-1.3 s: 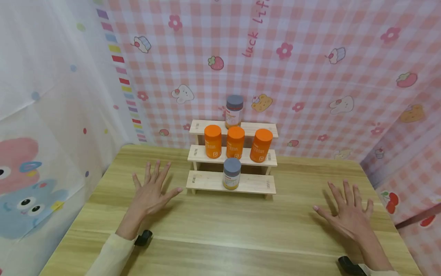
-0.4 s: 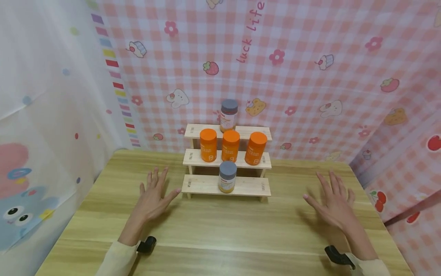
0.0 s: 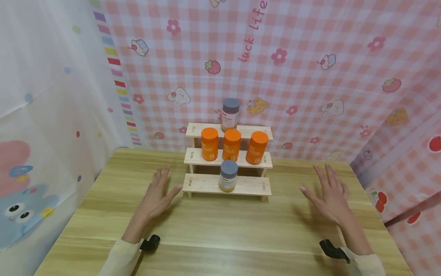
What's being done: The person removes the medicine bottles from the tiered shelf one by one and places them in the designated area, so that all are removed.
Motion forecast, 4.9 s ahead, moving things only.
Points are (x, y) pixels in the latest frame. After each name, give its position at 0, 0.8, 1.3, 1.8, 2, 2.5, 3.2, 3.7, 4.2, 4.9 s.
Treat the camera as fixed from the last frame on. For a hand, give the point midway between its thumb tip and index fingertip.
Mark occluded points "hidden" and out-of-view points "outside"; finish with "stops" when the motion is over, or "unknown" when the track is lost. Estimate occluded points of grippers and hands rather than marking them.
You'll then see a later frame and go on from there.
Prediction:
left hand: (176, 174) (183, 172) (188, 173) stops
right hand: (303, 174) (294, 161) (285, 151) (279, 142) (276, 138) (272, 128) (263, 114) (254, 108) (240, 104) (229, 105)

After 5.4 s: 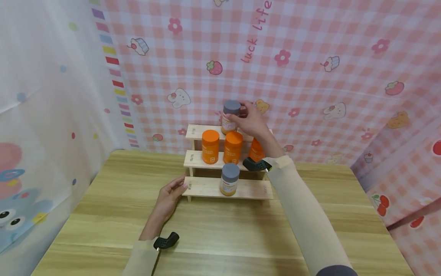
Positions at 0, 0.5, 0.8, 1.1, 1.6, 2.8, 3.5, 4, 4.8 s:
gray-capped medicine bottle: (231, 117) (232, 117) (233, 116) (236, 114) (243, 109) (268, 109) (291, 123) (305, 136) (310, 157)
right hand: (230, 110) (231, 111) (233, 110) (236, 107) (243, 102) (268, 104) (292, 118) (306, 131) (308, 152)

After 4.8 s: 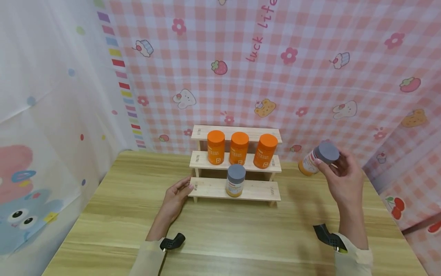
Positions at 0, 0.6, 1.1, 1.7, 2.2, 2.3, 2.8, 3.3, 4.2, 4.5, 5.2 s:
gray-capped medicine bottle: (318, 158) (312, 168) (310, 173) (310, 178) stops
right hand: (317, 153) (312, 160) (307, 166) (307, 169) (307, 168) (307, 167) (308, 163) (307, 159) (297, 157) (288, 155) (272, 150)

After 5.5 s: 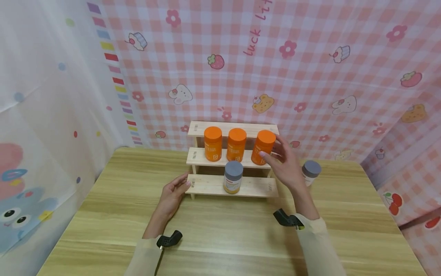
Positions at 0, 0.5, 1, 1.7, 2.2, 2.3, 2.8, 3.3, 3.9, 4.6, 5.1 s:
orange medicine bottle: (263, 147) (262, 147) (265, 150) (280, 156) (294, 159) (297, 158) (313, 158) (332, 159) (341, 165) (335, 176) (331, 177)
right hand: (263, 142) (256, 143) (259, 145) (273, 150) (288, 151) (291, 151) (307, 150) (325, 152) (334, 158) (326, 167) (322, 170)

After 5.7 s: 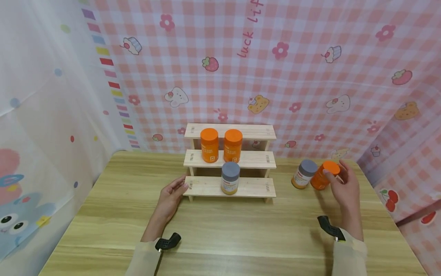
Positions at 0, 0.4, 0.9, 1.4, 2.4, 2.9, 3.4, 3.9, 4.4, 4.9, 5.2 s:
right hand: (327, 162) (327, 156) (307, 153) (295, 152) (274, 154) (265, 157) (263, 158) (255, 161) (247, 162) (239, 156) (236, 147)

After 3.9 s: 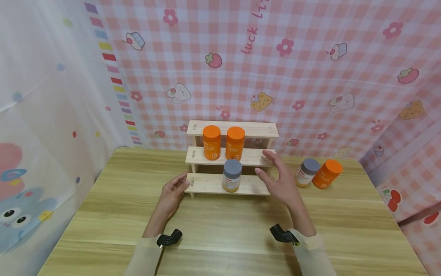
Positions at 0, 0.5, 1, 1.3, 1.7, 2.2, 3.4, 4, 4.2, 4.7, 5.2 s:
orange medicine bottle: (235, 143) (235, 143) (235, 143) (235, 143) (234, 143) (234, 143) (262, 146) (289, 154) (297, 159) (316, 173) (316, 188)
right hand: (257, 159) (249, 160) (241, 154) (239, 145) (233, 137) (231, 138) (257, 141) (284, 148) (292, 152) (309, 167) (311, 181)

